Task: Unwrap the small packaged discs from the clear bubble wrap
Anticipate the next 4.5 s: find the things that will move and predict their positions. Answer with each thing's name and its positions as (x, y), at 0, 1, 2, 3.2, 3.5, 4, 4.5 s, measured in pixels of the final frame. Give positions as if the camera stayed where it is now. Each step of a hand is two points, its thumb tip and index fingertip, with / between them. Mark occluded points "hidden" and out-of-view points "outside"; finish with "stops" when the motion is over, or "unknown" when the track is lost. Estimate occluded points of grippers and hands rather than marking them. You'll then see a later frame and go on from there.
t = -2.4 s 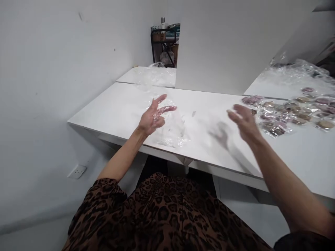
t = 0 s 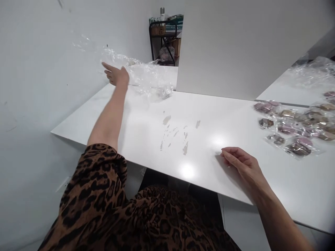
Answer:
clear plastic wrap sheet: (165, 93) (189, 133) (203, 134) (196, 129) (208, 123) (195, 131) (205, 133)
tan and pink packaged discs: hidden (195, 138) (202, 133) (202, 144) (210, 141) (185, 137) (198, 150)
right hand: (225, 153)/(222, 153) (198, 140)/(204, 132) (207, 140)/(219, 127) (215, 125)/(216, 127) (230, 112)/(229, 122) (221, 108)/(231, 118) (201, 114)/(214, 118)

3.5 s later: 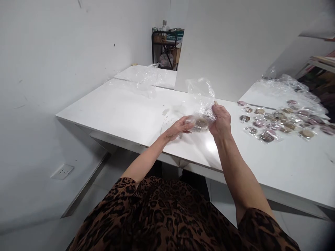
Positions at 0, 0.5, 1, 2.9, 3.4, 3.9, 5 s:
clear plastic wrap sheet: (200, 108) (190, 115) (198, 114) (193, 118) (189, 117) (186, 138) (188, 132)
tan and pink packaged discs: (201, 123) (182, 122) (192, 128) (191, 125) (200, 123) (202, 123) (199, 128)
left hand: (194, 122)/(193, 117) (183, 127)/(182, 125) unknown
right hand: (216, 99)/(215, 109) (209, 97)/(216, 105) (195, 97)/(204, 102) (199, 113)/(198, 119) (200, 118)/(204, 115) (209, 112)/(201, 118) (215, 121)/(203, 118)

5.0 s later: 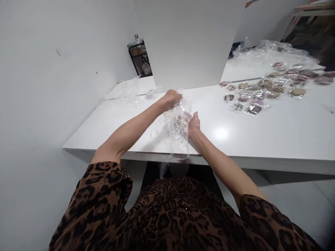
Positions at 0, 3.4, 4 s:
clear plastic wrap sheet: (177, 129) (113, 103) (113, 103)
clear plastic wrap sheet: hidden (155, 93) (170, 115)
tan and pink packaged discs: (184, 122) (238, 91) hidden
left hand: (184, 92)/(179, 93) (150, 96)/(152, 94) (167, 111)/(163, 116)
right hand: (197, 111)/(184, 112) (231, 92)/(240, 79) (174, 106)/(178, 107)

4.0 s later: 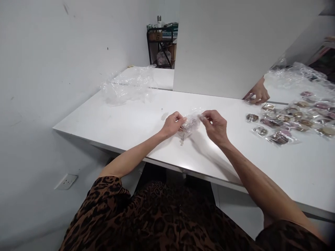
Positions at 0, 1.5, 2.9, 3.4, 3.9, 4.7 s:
clear plastic wrap sheet: (191, 123) (198, 132) (201, 145) (191, 127) (187, 134) (191, 91)
pink disc in a clear packet: (189, 124) (200, 133) (199, 134) (197, 136) (196, 133) (207, 128)
left hand: (187, 117)/(181, 121) (193, 145)/(187, 125) unknown
right hand: (201, 114)/(203, 116) (203, 121)/(209, 123) (199, 129)/(200, 119) (214, 116)/(200, 124) (210, 117)/(200, 123) (228, 119)/(212, 119)

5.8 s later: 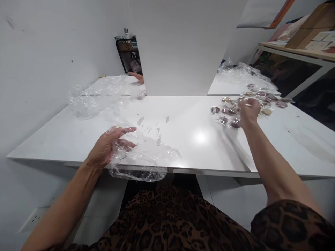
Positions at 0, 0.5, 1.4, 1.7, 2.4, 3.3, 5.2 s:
clear plastic wrap sheet: (140, 155) (155, 146) (86, 103) stops
clear plastic wrap sheet: hidden hidden hidden hidden (130, 87) (164, 122) (182, 121)
left hand: (129, 129)/(130, 133) (145, 159)/(147, 145) (140, 103)/(144, 98) (127, 97)/(117, 93) (126, 90)/(129, 90) (162, 122)/(161, 117) (180, 132)/(175, 130)
right hand: (227, 105)/(227, 103) (143, 149)/(146, 150) (150, 130)/(151, 133) (151, 129)/(152, 134) (156, 123)/(157, 125) (170, 111)/(172, 114) (191, 106)/(191, 112)

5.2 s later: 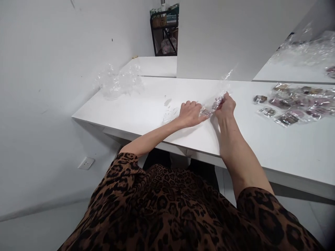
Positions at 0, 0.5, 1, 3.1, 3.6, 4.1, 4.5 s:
clear plastic wrap sheet: (212, 105) (187, 114) (182, 124) (188, 96) (188, 97) (185, 105) (187, 103)
tan disc in a clear packet: (209, 110) (195, 106) (189, 114) (195, 94) (216, 92) (230, 103) (230, 103)
purple disc in a clear packet: (216, 105) (192, 111) (187, 120) (198, 109) (205, 99) (199, 107) (198, 103)
left hand: (208, 116)/(202, 113) (184, 87)/(187, 91) (184, 100)/(182, 103) (178, 61)/(188, 76) (180, 64)/(180, 72) unknown
right hand: (226, 89)/(224, 97) (219, 90)/(213, 97) unknown

